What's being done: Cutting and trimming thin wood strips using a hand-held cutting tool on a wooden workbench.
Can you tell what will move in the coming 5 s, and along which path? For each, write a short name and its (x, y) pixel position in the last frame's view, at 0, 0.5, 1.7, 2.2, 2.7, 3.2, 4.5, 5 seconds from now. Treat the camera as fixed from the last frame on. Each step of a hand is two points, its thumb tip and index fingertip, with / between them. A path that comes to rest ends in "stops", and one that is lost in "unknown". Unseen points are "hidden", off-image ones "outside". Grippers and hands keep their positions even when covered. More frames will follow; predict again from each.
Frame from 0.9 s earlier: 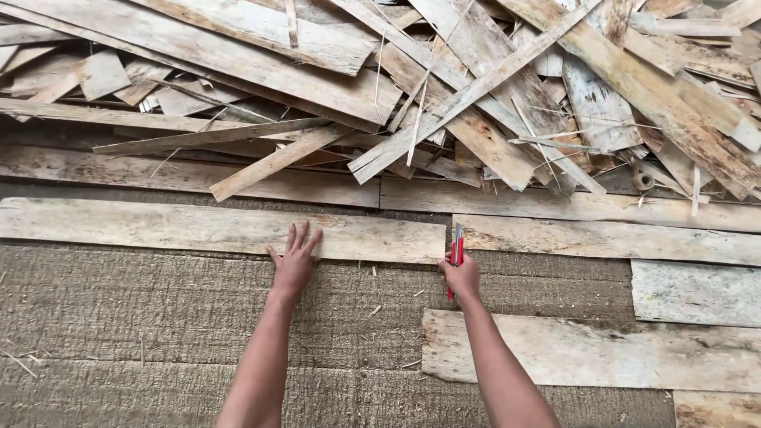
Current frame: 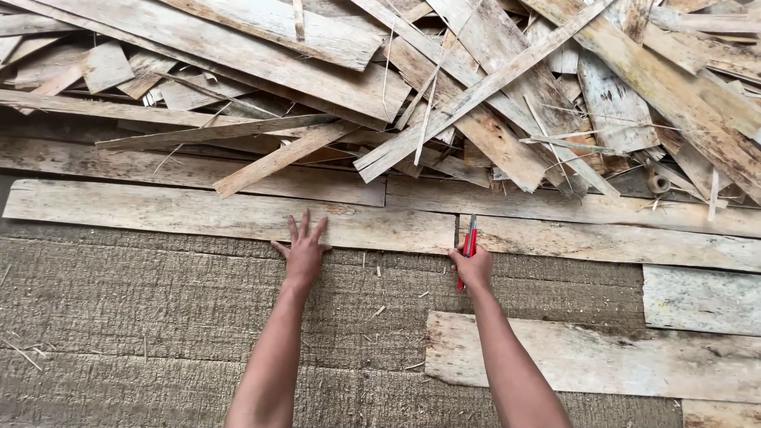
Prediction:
red utility knife: (468, 250) (473, 249) (483, 279) (507, 311) (570, 332) (715, 325) (740, 271) (696, 280)
long pale wood strip: (232, 215) (236, 213) (235, 256) (237, 326) (295, 327) (300, 334) stops
medium wood strip with brown-speckled end: (618, 243) (618, 243) (618, 243) (618, 243) (618, 243) (607, 250) (641, 243) (676, 249)
left hand: (329, 248)/(326, 221) (334, 247)/(329, 220) (324, 267)/(329, 269) (310, 334)/(314, 333) (413, 306)/(417, 290) (550, 294)/(551, 257) (568, 256)/(575, 235) (558, 303)/(563, 281)
right hand: (450, 255)/(456, 251) (453, 255)/(460, 251) (463, 283)/(468, 277) (497, 302)/(499, 299) (558, 325)/(555, 321) (701, 312)/(697, 308) (735, 266)/(727, 269) (686, 286)/(686, 279)

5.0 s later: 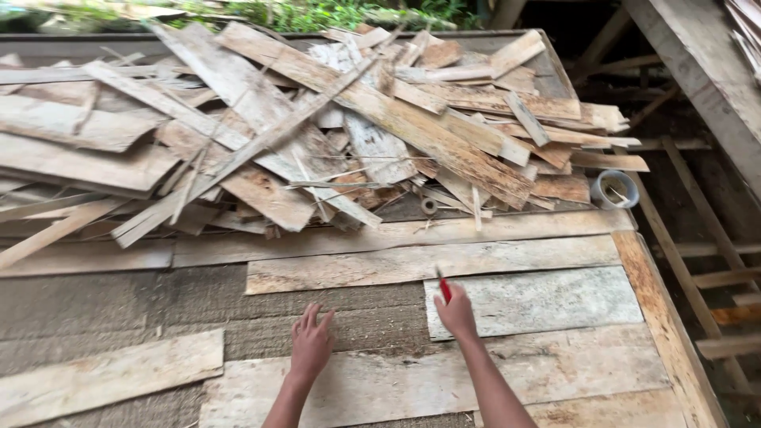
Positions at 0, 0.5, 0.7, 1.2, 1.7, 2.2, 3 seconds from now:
red utility knife: (445, 289) (382, 348) (381, 349) (378, 342) (298, 234) (348, 243) (380, 348)
short orange-tinted wood piece with dark knot: (252, 187) (252, 187) (252, 187) (252, 187) (252, 187) (267, 203) (302, 279)
left hand: (332, 333)/(333, 310) (300, 406)/(286, 361) (301, 409)/(289, 365) (296, 378)/(275, 342) (279, 348)/(253, 300) (275, 349)/(252, 300) (244, 239)/(203, 210)
right hand: (434, 295)/(440, 289) (382, 370)/(385, 339) (387, 370)/(387, 355) (381, 370)/(386, 357) (290, 250)/(292, 215) (337, 233)/(338, 249) (361, 341)/(368, 333)

